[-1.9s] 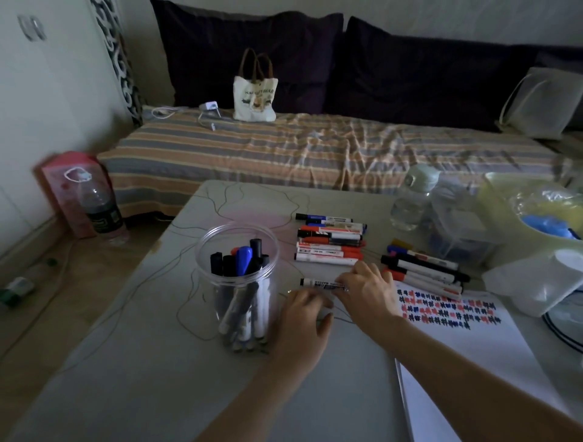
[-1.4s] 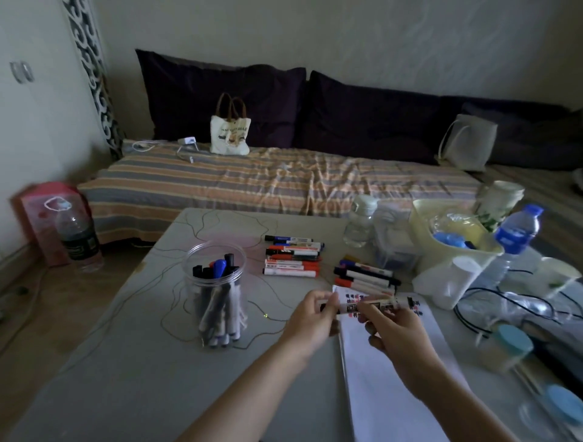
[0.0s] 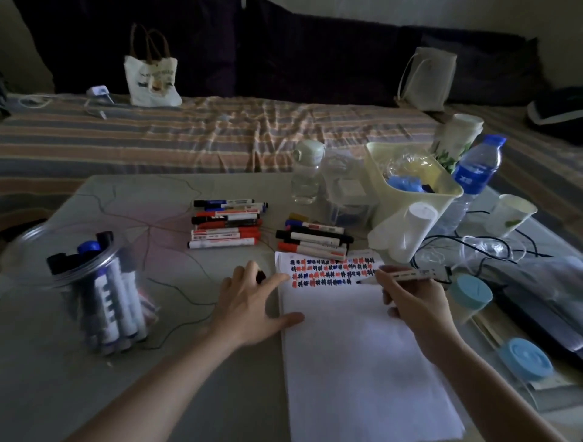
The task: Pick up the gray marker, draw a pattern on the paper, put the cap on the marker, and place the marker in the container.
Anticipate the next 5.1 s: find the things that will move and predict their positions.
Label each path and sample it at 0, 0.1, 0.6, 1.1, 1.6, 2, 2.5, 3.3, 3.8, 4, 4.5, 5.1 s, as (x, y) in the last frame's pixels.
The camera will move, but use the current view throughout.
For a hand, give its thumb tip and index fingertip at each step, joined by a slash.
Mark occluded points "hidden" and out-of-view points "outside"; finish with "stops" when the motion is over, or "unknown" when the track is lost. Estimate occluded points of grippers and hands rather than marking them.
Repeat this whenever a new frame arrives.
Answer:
white marker with black cap: (405, 275) (399, 267) (394, 270) (397, 262) (391, 266) (390, 267) (392, 267) (403, 228) (339, 288) (329, 284) (315, 287) (230, 268)
left hand: (306, 316)/(289, 272) (304, 312)/(289, 275) (302, 308)/(287, 279) (338, 306)/(332, 281) (337, 303)/(335, 282) (337, 303)/(334, 283) (338, 304)/(335, 284) (300, 288)/(303, 260) (240, 300)/(239, 288) (246, 302)/(245, 290) (257, 308)/(255, 294) (143, 271)/(124, 258)
right hand: (376, 273)/(376, 274) (372, 265)/(371, 266) (365, 269)/(368, 288) (366, 265)/(370, 283) (361, 270)/(367, 291) (361, 272)/(367, 286) (361, 272)/(368, 286) (359, 232)/(363, 239) (303, 277)/(291, 293) (291, 280)/(279, 296) (267, 292)/(265, 313) (246, 280)/(239, 288)

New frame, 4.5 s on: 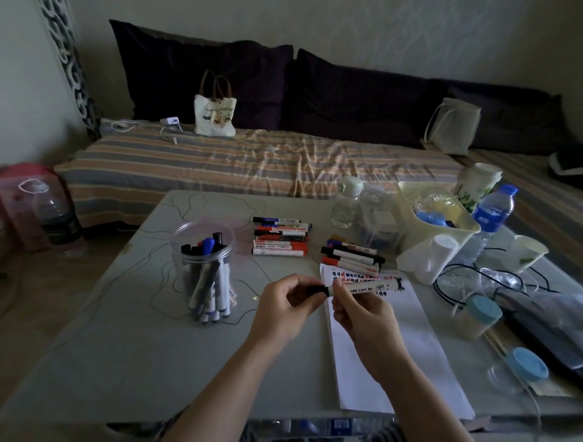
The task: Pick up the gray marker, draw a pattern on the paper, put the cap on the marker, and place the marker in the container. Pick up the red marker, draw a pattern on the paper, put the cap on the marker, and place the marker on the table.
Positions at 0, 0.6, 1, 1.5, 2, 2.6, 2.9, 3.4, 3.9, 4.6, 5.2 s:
white marker with black cap: (362, 287) (303, 266) (201, 219) (193, 240) (187, 258) stops
slim white marker with red end: (278, 252) (278, 252) (278, 252) (278, 252) (278, 252) (276, 270) (310, 274) (360, 312) (398, 310) (426, 273) (423, 283)
left hand: (325, 294)/(325, 283) (268, 256)/(260, 247) (162, 196)/(144, 185) (217, 222)/(202, 232) (285, 293)/(284, 276) (284, 295)/(284, 284) (283, 285)/(282, 272) (353, 310)/(345, 306) (346, 318)/(331, 284) (391, 302)/(382, 284) (391, 305)/(379, 286)
right hand: (338, 280)/(330, 298) (325, 271)/(316, 277) (261, 244)/(261, 245) (315, 268)/(312, 267) (320, 278)/(314, 264) (279, 267)/(284, 258) (318, 276)/(320, 277) (360, 310)/(358, 311) (392, 315)/(397, 308) (398, 270)/(398, 275) (394, 283)/(395, 291)

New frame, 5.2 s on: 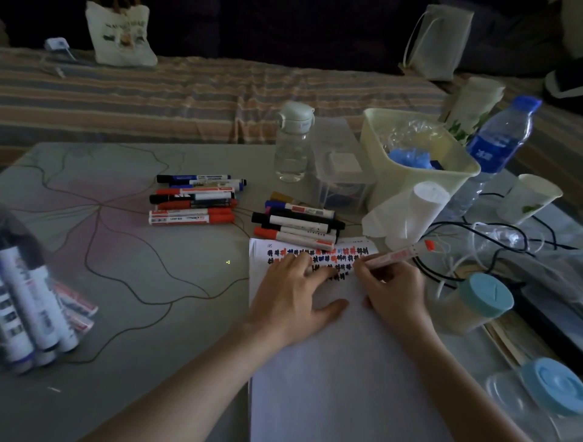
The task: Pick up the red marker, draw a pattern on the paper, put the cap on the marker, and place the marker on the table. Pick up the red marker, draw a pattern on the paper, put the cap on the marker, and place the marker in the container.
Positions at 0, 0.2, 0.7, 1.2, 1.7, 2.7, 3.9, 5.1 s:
slim white marker with red end: (397, 255) (395, 255) (393, 255) (395, 256) (407, 252) (284, 287) (262, 275) (305, 210)
red marker with red label: (191, 219) (191, 219) (191, 219) (191, 219) (191, 219) (191, 219) (191, 219) (186, 242)
left hand: (349, 298)/(336, 266) (348, 298)/(334, 267) (348, 298)/(335, 266) (349, 299)/(336, 266) (323, 281)/(321, 242) (209, 303)/(211, 295) (217, 280)/(209, 248) (188, 287)/(188, 262)
right hand: (356, 261)/(358, 272) (355, 260)/(359, 274) (354, 263)/(357, 274) (357, 261)/(359, 274) (367, 255)/(366, 265) (246, 280)/(238, 298) (264, 279)/(268, 273) (172, 239)/(182, 214)

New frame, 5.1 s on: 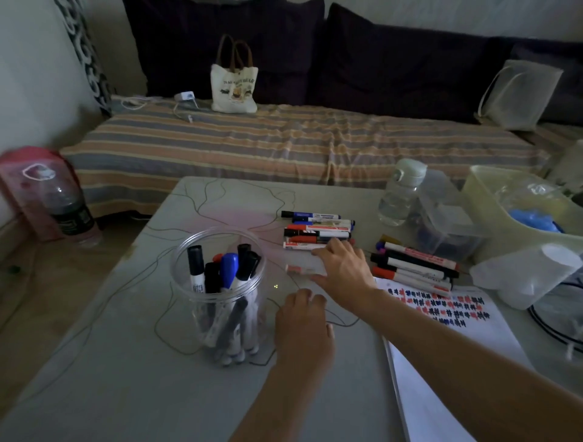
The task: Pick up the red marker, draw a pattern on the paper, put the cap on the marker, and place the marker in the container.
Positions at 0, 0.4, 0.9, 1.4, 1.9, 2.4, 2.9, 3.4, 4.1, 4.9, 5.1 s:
red marker with red label: (312, 272) (368, 263) (458, 355) (499, 362) (566, 325) (526, 315) (519, 311) (522, 311) (521, 310) (520, 333) (507, 353)
left hand: (329, 314)/(326, 292) (320, 295)/(311, 282) (427, 353)/(418, 345) (478, 399)/(450, 335) (459, 348)/(438, 307) (461, 344)/(453, 312) (459, 343)/(452, 312) (459, 343)/(452, 311) (460, 344)/(451, 310) (370, 325)/(380, 319) (363, 328)/(372, 322)
right hand: (307, 269)/(312, 248) (362, 261)/(372, 263) (455, 351)/(446, 354) (508, 354)/(482, 350) (526, 309)/(524, 311) (482, 308)/(483, 322) (478, 310)/(482, 326) (480, 311)/(484, 323) (482, 312)/(483, 324) (459, 305)/(450, 324) (449, 321)/(435, 344)

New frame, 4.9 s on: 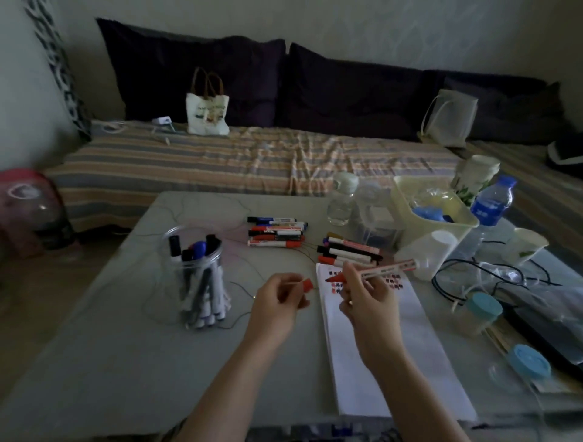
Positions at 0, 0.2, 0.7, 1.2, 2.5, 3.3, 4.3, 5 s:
red marker with red label: (373, 272) (366, 281) (350, 285) (342, 283) (169, 229) (201, 275) stops
white marker with red cap: (274, 243) (274, 243) (274, 243) (274, 243) (274, 243) (274, 243) (267, 259) (381, 303)
left hand: (298, 283)/(304, 279) (291, 283)/(297, 279) (300, 284)/(305, 280) (298, 281)/(301, 278) (139, 196)/(139, 194) (277, 288)/(278, 271) (275, 289)/(273, 282) (364, 306)/(364, 312)
right hand: (345, 261)/(340, 273) (337, 269)/(331, 286) (322, 278)/(317, 287) (319, 272)/(315, 289) (293, 268)/(283, 275) (323, 273)/(316, 260) (279, 259)/(280, 254) (364, 304)/(360, 304)

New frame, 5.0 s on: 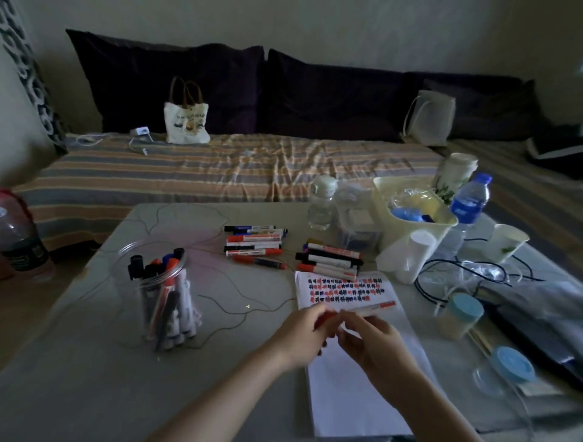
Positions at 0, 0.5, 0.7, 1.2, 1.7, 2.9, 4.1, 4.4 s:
white marker with red cap: (359, 312) (376, 327) (378, 323) (380, 316) (351, 314) (393, 295) (401, 278) (402, 278)
left hand: (340, 315)/(341, 321) (357, 329)/(350, 339) (364, 327)/(354, 336) (365, 320)/(362, 318) (340, 298)/(353, 298) (340, 296)/(343, 290) (351, 308)/(349, 295) (351, 308)/(349, 295)
right hand: (339, 314)/(336, 314) (367, 314)/(368, 334) (369, 317)/(368, 331) (376, 316)/(371, 324) (344, 319)/(339, 335) (391, 306)/(379, 292) (382, 284)/(381, 287) (383, 285)/(382, 287)

